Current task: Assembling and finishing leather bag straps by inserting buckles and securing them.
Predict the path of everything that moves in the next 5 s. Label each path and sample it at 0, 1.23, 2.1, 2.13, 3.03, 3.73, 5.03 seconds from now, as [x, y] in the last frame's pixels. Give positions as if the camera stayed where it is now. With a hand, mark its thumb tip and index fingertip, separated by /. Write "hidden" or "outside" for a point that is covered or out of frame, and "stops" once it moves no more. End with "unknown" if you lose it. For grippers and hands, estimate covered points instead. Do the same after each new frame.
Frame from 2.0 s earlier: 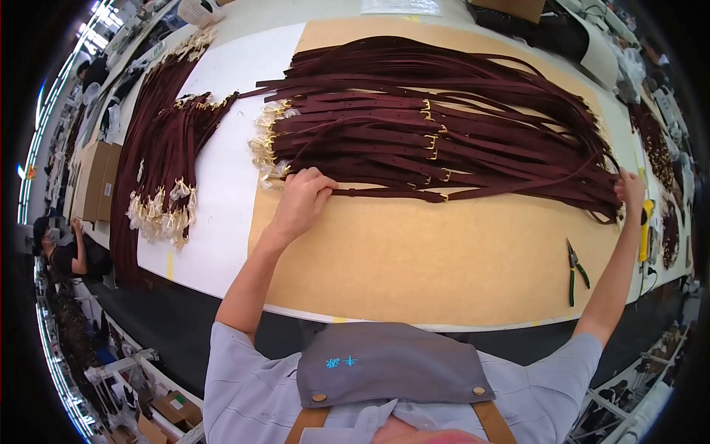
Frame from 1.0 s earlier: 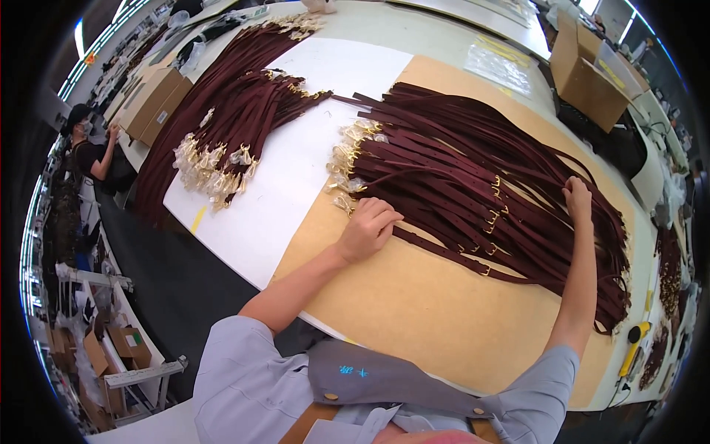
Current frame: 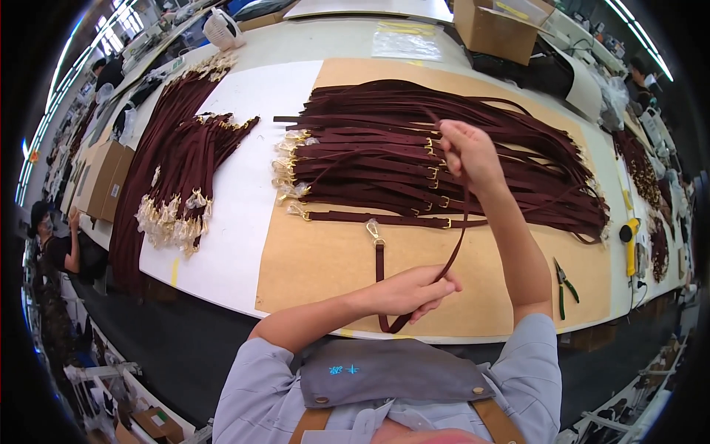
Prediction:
long burgundy leather strap with clasp: [459, 239] [436, 222] [506, 235] [503, 235] [491, 225] [448, 245] [442, 239]
left hand: [452, 285]/[456, 292] [338, 323]/[343, 321] [376, 291]/[384, 275] [380, 279]/[389, 257] [292, 197]/[309, 196] [330, 223]/[342, 219] [202, 142]/[195, 136]
right hand: [445, 126]/[437, 132] [444, 109]/[447, 107] [476, 143]/[470, 134] [465, 158]/[458, 148] [602, 243]/[613, 230] [492, 254]/[495, 242] [413, 239]/[417, 235]

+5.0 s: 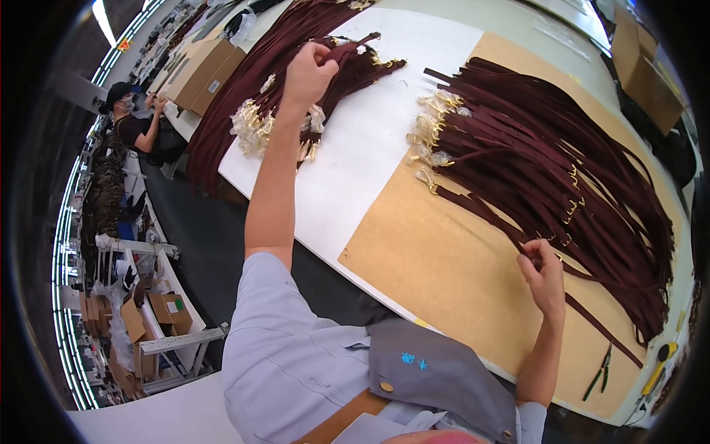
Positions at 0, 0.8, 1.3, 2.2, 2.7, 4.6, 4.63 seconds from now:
long burgundy leather strap with clasp: [546, 272] [559, 287] [578, 294] [576, 295] [587, 320] [588, 312] [588, 311]
short burgundy strap with gold buckle: [331, 55] [404, 212] [436, 206] [449, 219] [478, 247] [497, 252] [498, 250]
left hand: [334, 64]/[327, 56] [442, 247]/[455, 234] [486, 229]/[497, 217] [493, 220]/[514, 198] [537, 276]/[553, 262] [553, 292]/[546, 284] [551, 291]/[544, 283]
right hand: [521, 258]/[525, 255] [542, 258]/[539, 255] [563, 266]/[558, 260] [554, 265]/[547, 261] [545, 269]/[545, 253] [582, 308]/[586, 293] [574, 305]/[578, 289]

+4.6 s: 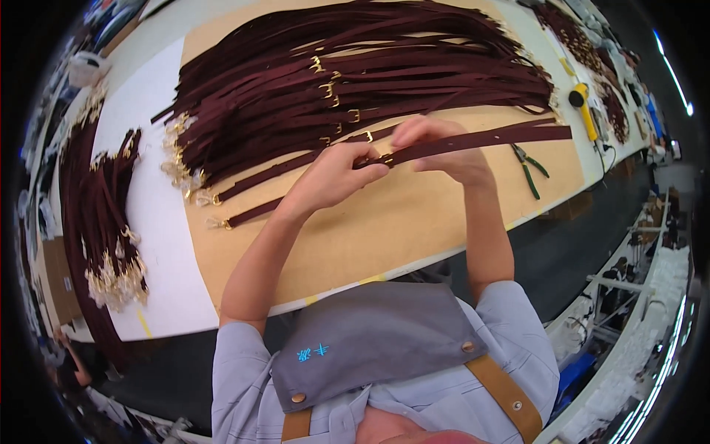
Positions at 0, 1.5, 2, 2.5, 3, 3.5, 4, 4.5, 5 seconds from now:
long burgundy leather strap with clasp: [438, 149] [411, 162] [432, 152] [433, 149] [433, 151] [418, 147] [420, 143] [419, 131] [431, 148]
short burgundy strap with gold buckle: [302, 193] [286, 221] [294, 218] [295, 219] [296, 221] [290, 224] [301, 215] [279, 213] [291, 213]
left hand: [383, 171]/[374, 171] [363, 194]/[364, 197] [365, 191]/[367, 181] [365, 194]/[366, 186] [364, 199]/[370, 194] [364, 195]/[367, 186] [370, 188]/[373, 181] [350, 187]/[358, 176] [364, 193]/[367, 180]
right hand: [413, 160]/[402, 145] [361, 213]/[360, 196] [398, 174]/[403, 168] [384, 182]/[390, 178] [383, 189]/[387, 186] [375, 178]/[386, 178] [386, 173]/[391, 174] [365, 171]/[375, 169] [380, 178]/[385, 177]

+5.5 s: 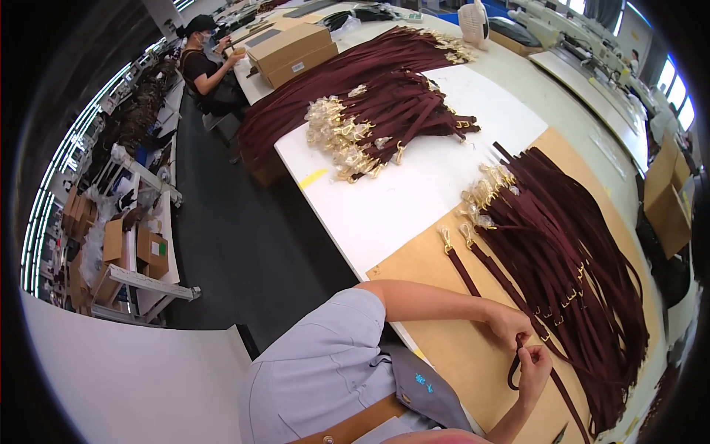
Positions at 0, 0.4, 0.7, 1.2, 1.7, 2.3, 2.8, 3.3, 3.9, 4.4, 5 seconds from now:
long burgundy leather strap with clasp: [555, 375] [552, 390] [548, 403] [551, 384] [559, 389] [562, 398] [545, 385] [562, 397] [560, 404] [571, 404] [567, 396]
short burgundy strap with gold buckle: [477, 294] [493, 285] [502, 292] [514, 292] [509, 309] [506, 316] [495, 324] [502, 328] [497, 329] [526, 325] [515, 324]
green-handled pliers: [559, 436] [559, 436] [559, 436] [559, 436] [559, 436] [559, 436] [559, 436] [559, 436] outside [557, 372] [545, 354]
left hand: [509, 349]/[517, 344] [522, 338]/[527, 326] [521, 343]/[525, 330] [512, 260]/[515, 251] [516, 270]/[532, 264] [509, 325]/[504, 321] [502, 336]/[507, 338] [501, 330]/[504, 328] [503, 333]/[501, 333] [536, 334]/[529, 334] [524, 331]/[516, 336]
right hand: [523, 349]/[525, 354] [542, 337]/[530, 345] [541, 342]/[531, 351] [551, 337]/[536, 344] [551, 355]/[543, 361] [547, 366]/[543, 370] [511, 342]/[512, 344] [549, 440]/[565, 442] outside [556, 392]/[578, 370] [558, 368]/[575, 347]

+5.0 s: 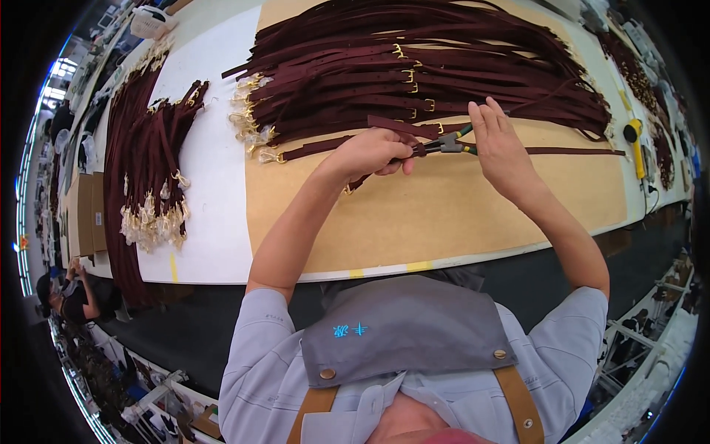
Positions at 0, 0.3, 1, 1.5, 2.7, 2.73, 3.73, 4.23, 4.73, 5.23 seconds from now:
long burgundy leather strap with clasp: [527, 150] [526, 147] [541, 158] [515, 151] [499, 145] [500, 146] [495, 139] [502, 142] [504, 138] [531, 143]
short burgundy strap with gold buckle: [394, 158] [395, 156] [388, 165] [403, 168] [402, 171] [402, 172] [385, 157] [379, 142] [390, 158] [396, 167]
green-handled pliers: [453, 144] [456, 145] [440, 157] [454, 162] [558, 176] stops
left hand: [409, 152]/[410, 163] [412, 150]/[410, 164] [410, 159]/[421, 156] [416, 163]/[420, 171] [419, 168]/[423, 170] [418, 169]/[423, 171] [391, 164]/[393, 150] [337, 140]/[336, 130] [377, 161]/[377, 150] [365, 177]/[359, 169]
right hand: [488, 137]/[477, 105] [480, 144]/[481, 134] [468, 158]/[471, 148] [492, 162]/[483, 143] [457, 156]/[466, 156] [455, 158]/[464, 157] [445, 139]/[448, 145] [456, 127]/[460, 141] [458, 127]/[465, 142] [464, 165]/[482, 153]

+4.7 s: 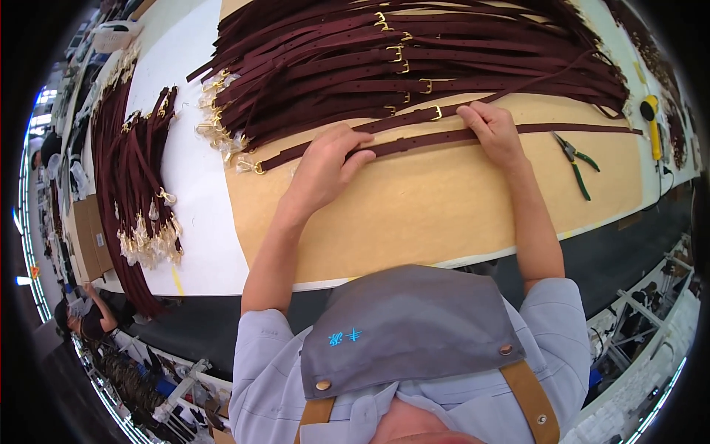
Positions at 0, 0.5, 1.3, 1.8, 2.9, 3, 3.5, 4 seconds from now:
long burgundy leather strap with clasp: [519, 129] [548, 134] [522, 120] [509, 118] stops
short burgundy strap with gold buckle: [383, 149] [391, 159] [359, 129] [353, 134] stops
green-handled pliers: [572, 158] [572, 158] [572, 158] [597, 156] [607, 161] stops
long burgundy leather strap with clasp: hidden hidden hidden hidden outside outside [436, 49] [423, 51]
left hand: [368, 154]/[368, 141] [355, 175]/[348, 167] [301, 140]/[295, 131] [544, 161]/[550, 149] [455, 176]/[459, 170] [455, 175]/[460, 170] [397, 74]/[401, 50] [106, 186]/[114, 176]
right hand: [462, 107]/[471, 122] [470, 152]/[491, 137] [546, 132]/[556, 117] [599, 162]/[600, 149] outside outside [433, 60]/[437, 51] [604, 91]/[603, 83]

